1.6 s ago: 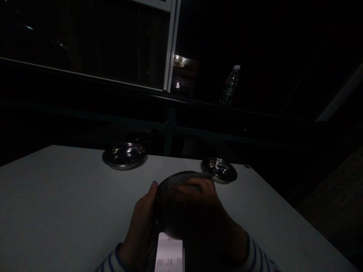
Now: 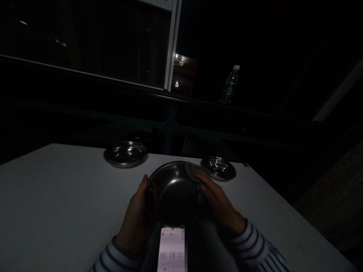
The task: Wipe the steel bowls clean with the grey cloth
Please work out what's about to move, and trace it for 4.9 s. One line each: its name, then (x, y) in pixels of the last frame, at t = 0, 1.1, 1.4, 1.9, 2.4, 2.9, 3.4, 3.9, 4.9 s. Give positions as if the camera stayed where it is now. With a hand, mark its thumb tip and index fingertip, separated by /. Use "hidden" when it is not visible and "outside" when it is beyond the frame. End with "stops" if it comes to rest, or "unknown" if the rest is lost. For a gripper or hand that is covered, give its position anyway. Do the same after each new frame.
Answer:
deep steel bowl: hidden (171, 184) (170, 183) (173, 184) (175, 186) (173, 182) (172, 182) (166, 190) (165, 181)
grey cloth: (194, 172) (195, 175) (192, 180) (191, 186) (201, 193) (186, 184) (179, 177) (171, 162) (172, 176)
right hand: (200, 184)/(189, 172) (198, 186)/(195, 166) (192, 197)/(193, 178) (190, 208)/(179, 202) (183, 222)/(170, 213) (169, 215)/(158, 207) (158, 212)/(148, 198) (174, 178)/(167, 166) (174, 184)/(170, 179)

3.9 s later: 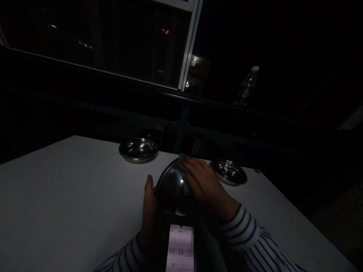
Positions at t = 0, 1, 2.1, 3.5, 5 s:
deep steel bowl: (179, 187) (178, 179) (175, 179) hidden (167, 173)
grey cloth: (184, 161) (186, 175) hidden (167, 188) (168, 189)
right hand: (188, 177)/(181, 164) (188, 182)/(184, 177) (173, 204)/(164, 189) (168, 207)/(160, 193) (170, 205)/(162, 191)

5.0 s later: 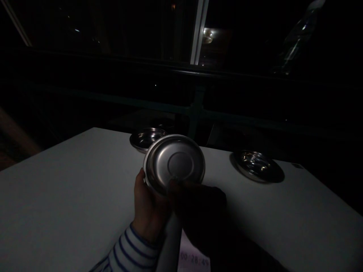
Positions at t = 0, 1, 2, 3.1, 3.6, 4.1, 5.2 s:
deep steel bowl: (175, 165) (174, 165) (174, 166) (174, 165) (174, 167) (173, 166) (189, 177)
grey cloth: (175, 185) (175, 181) (180, 183) hidden (181, 182) (184, 179) (183, 180)
left hand: (155, 169)/(167, 162) (155, 169)/(167, 161) (152, 167)/(164, 158) (152, 168)/(165, 158) (152, 165)/(165, 157) (151, 164)/(162, 156) (163, 168)/(179, 166)
right hand: (177, 205)/(168, 187) (179, 206)/(169, 189) (186, 203)/(177, 184) unknown

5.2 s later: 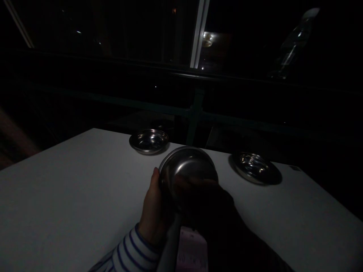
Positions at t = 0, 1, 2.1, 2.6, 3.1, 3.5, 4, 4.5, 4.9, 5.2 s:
deep steel bowl: (188, 178) (191, 184) hidden hidden (193, 185) (192, 187) (189, 184) (192, 186) (190, 186) (194, 189)
grey cloth: (183, 181) (193, 175) (192, 170) (189, 173) (186, 176) (192, 169) (206, 164) (194, 172) (195, 168) (196, 167)
right hand: (185, 201)/(172, 187) (195, 196)/(186, 181) (189, 197)/(181, 183) (187, 202)/(175, 191) (193, 202)/(182, 188) (195, 192)/(188, 179) (203, 187)/(194, 174) (193, 193)/(186, 181) (197, 192)/(190, 180) (203, 189)/(193, 179)

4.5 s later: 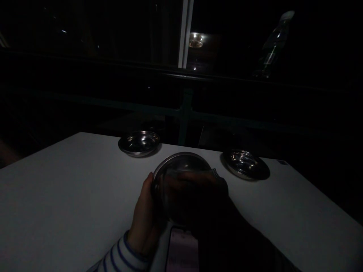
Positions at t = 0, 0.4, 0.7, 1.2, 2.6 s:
grey cloth: (181, 173) (183, 168) (184, 167) (191, 164) (190, 163)
right hand: (181, 194)/(174, 182) (185, 193)/(178, 181) (190, 189)/(180, 180) (193, 191)/(182, 176) (200, 185)/(187, 173)

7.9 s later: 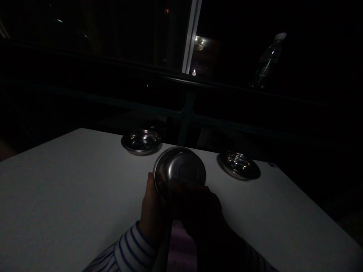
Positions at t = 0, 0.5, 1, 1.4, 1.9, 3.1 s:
grey cloth: (181, 183) (175, 171) (191, 161) (184, 169) (184, 171) (180, 190)
right hand: (181, 206)/(172, 190) (174, 196)/(169, 178) (190, 180)/(184, 166) (181, 191)/(174, 175) (185, 193)/(175, 179) (188, 197)/(179, 183)

